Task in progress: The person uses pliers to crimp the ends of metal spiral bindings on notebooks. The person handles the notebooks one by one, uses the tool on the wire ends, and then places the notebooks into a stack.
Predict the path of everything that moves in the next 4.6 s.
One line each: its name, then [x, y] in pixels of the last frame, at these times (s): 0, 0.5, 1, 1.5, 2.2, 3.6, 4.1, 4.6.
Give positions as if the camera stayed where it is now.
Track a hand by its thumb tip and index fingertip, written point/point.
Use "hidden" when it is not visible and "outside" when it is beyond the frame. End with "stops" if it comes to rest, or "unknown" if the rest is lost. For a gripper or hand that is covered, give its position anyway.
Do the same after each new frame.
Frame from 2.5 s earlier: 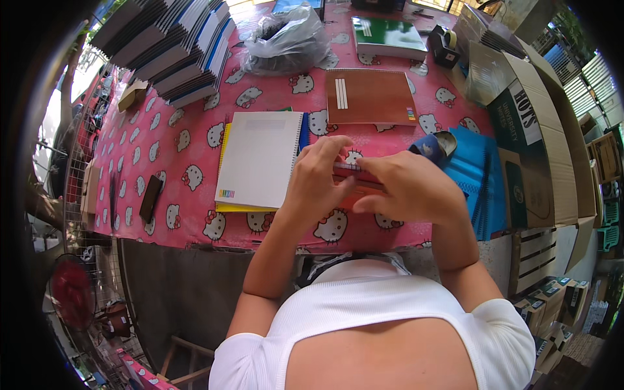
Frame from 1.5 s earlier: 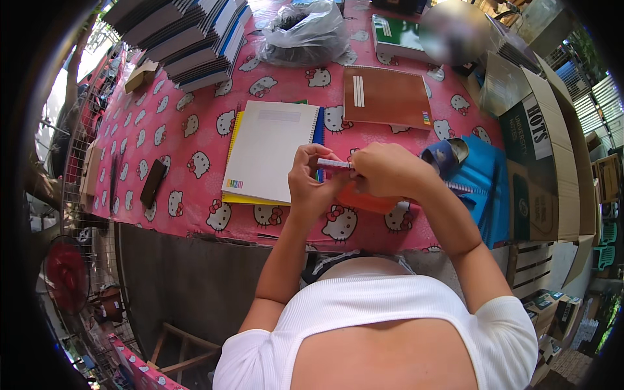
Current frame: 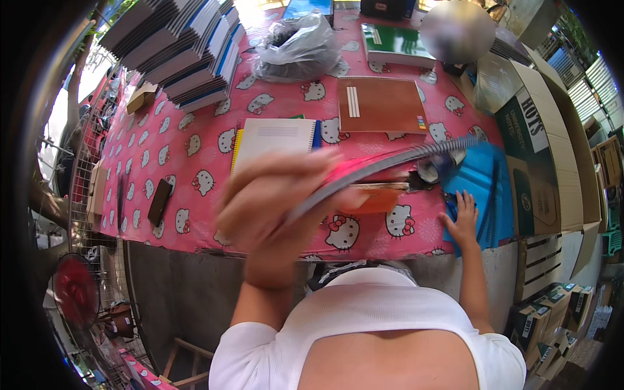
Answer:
pink spiral notebook: [363, 170] [343, 183] [344, 182] [345, 182] [262, 175] [266, 164] stops
blue-handled pliers: [452, 203] [403, 238] [399, 249] [397, 250] hidden [453, 204] stops
left hand: [364, 192]/[340, 180] [372, 228]/[376, 219] [372, 227]/[376, 216] [368, 229]/[372, 219] [219, 197]/[215, 206] [334, 131]/[340, 124] [338, 136]/[339, 123] [336, 138]/[336, 122]
right hand: [446, 209]/[461, 190] [399, 255]/[407, 225] [399, 270]/[393, 244] [401, 249]/[392, 240] [419, 160]/[423, 144] [350, 129]/[340, 119] [349, 126]/[345, 121] [349, 123]/[350, 119]

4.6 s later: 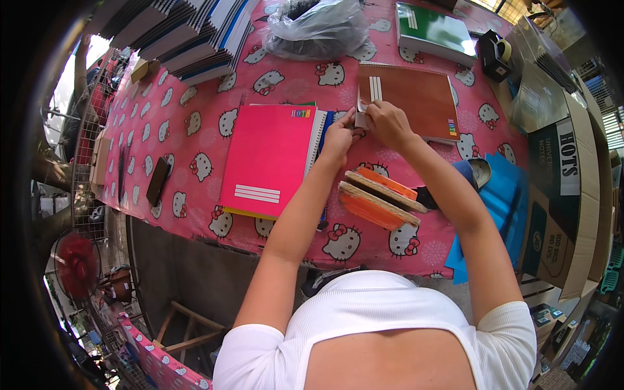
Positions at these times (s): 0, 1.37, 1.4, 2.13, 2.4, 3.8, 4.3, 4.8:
brown notebook: [407, 101] [419, 114] [411, 116] [412, 101] [409, 89] [374, 191] [378, 196] [379, 215]
black spiral wire coil: hidden hidden hidden hidden hidden [514, 207] [464, 257] [455, 271]
left hand: [352, 130]/[354, 111] [363, 93]/[367, 96] [365, 94]/[368, 96] [377, 93]/[366, 74] [370, 95]/[365, 81] [439, 225]/[442, 212] [441, 230]/[443, 216] [414, 258]/[427, 250]
right hand: [368, 117]/[370, 112] [399, 136]/[401, 123] [390, 144]/[391, 129] [446, 122]/[452, 109] [445, 128]/[446, 114] [513, 207]/[520, 202] [450, 257]/[469, 221] [446, 264]/[450, 251]

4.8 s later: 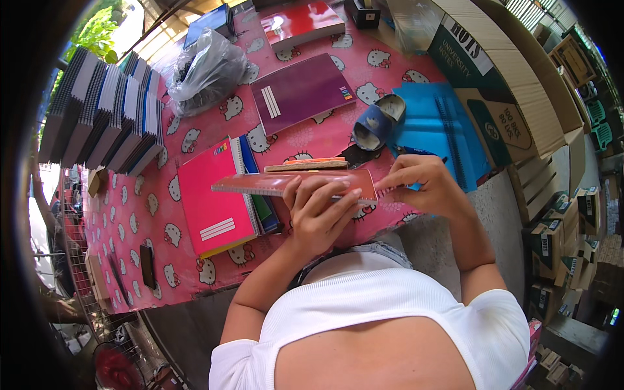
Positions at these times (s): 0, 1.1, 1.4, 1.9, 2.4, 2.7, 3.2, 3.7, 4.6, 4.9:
brown notebook: [295, 184] [285, 172] [284, 172] [284, 171] [283, 172] [283, 178] [281, 177] [283, 176] [300, 172] [300, 171]
blue slipper: [378, 122] [378, 122] [378, 122] [378, 122] [378, 122] [378, 122] [396, 97] [414, 111] [330, 115] [325, 120]
black spiral wire coil: [400, 195] [397, 165] [396, 163] [394, 164] [388, 166] [393, 169] [394, 168] [396, 168] [355, 162] [353, 158]
left hand: [355, 207]/[357, 191] [354, 172]/[344, 162] [354, 170]/[346, 160] [353, 170]/[346, 161] [355, 173]/[347, 162] [347, 180]/[343, 165] [348, 175]/[332, 165] [351, 173]/[320, 137] [295, 169]/[270, 159] [285, 166]/[257, 154]
right hand: [388, 195]/[379, 179] [380, 165]/[382, 149] [379, 167]/[379, 155] [380, 166]/[379, 150] [368, 169]/[374, 159] [384, 154]/[373, 141] [392, 118]/[385, 97] [383, 144]/[370, 125] [353, 139]/[327, 115] [327, 145]/[311, 126]

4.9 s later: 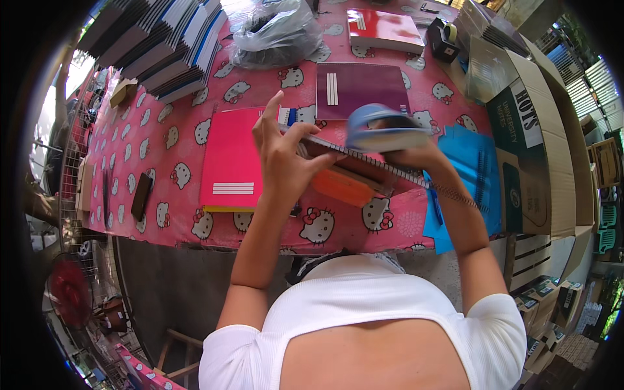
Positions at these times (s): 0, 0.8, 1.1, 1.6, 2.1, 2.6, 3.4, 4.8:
brown notebook: [346, 166] [347, 160] [348, 164] [343, 153] [322, 162] [319, 161] [196, 186] [231, 170]
blue-handled pliers: [435, 203] [435, 203] [435, 203] [435, 203] [442, 191] [386, 225] [438, 188] [438, 188]
blue slipper: [387, 129] [326, 103] [327, 103] [444, 124] stops
black spiral wire coil: [400, 174] [355, 149] [358, 154] [358, 131] [372, 173] [370, 168] [220, 186] hidden
left hand: [334, 155]/[312, 133] [312, 138]/[277, 111] [285, 141]/[269, 119] [296, 117]/[273, 103] [367, 208]/[351, 195] [349, 207]/[350, 201] [181, 103]/[186, 93] [298, 103]/[303, 109]
right hand: [377, 152]/[369, 128] [345, 125]/[330, 101] [330, 130]/[313, 108] [435, 161]/[452, 140] [435, 196]/[439, 182] [375, 234]/[378, 218] [391, 133]/[390, 117] [321, 122]/[317, 120]

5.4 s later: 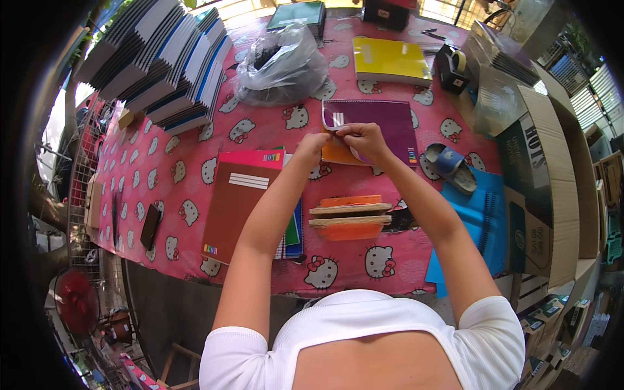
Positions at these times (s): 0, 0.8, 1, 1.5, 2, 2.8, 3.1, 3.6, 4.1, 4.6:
purple notebook: [372, 127] [435, 65] [411, 86] [401, 116] [390, 147] stops
orange notebook: [339, 153] [279, 72] [218, 85] [356, 157] [376, 215] [357, 223] [357, 226] [354, 224] [351, 224] [349, 221]
black spiral wire coil: hidden hidden hidden hidden hidden hidden [497, 218] [434, 274] [446, 261] [442, 262]
left hand: [327, 135]/[330, 137] [255, 74]/[249, 74] [195, 107]/[193, 103] [286, 195]/[287, 172] [306, 203]/[300, 188] [393, 250]/[409, 223] [401, 237]/[406, 227] [406, 245]/[404, 235] [410, 251]/[409, 238] [405, 245]/[404, 236]
right hand: [345, 136]/[338, 130] [473, 37]/[468, 28] [373, 105]/[371, 102] [401, 197]/[400, 175] [401, 212]/[404, 207] [461, 207]/[469, 202] [498, 204]/[502, 204] [410, 288]/[414, 251] [433, 258]/[438, 248] [432, 258]/[438, 248]

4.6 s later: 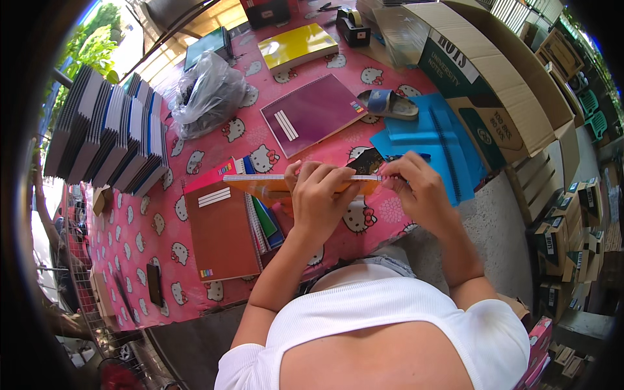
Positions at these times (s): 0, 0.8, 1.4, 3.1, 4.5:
orange notebook: [294, 185] [297, 184] [298, 188] [298, 191] [317, 189]
blue slipper: [387, 104] [387, 104] [387, 104] [408, 138] [343, 125]
black spiral wire coil: [400, 179] [415, 185] [399, 184] [398, 188] [347, 175]
left hand: [356, 182]/[351, 174] [353, 184]/[354, 175] [351, 187]/[351, 169] [345, 193]/[331, 180] [288, 184]/[265, 173]
right hand: [388, 181]/[388, 168] [390, 181]/[386, 169] [374, 182]/[373, 174] [392, 174]/[381, 149] [335, 161]/[310, 132]

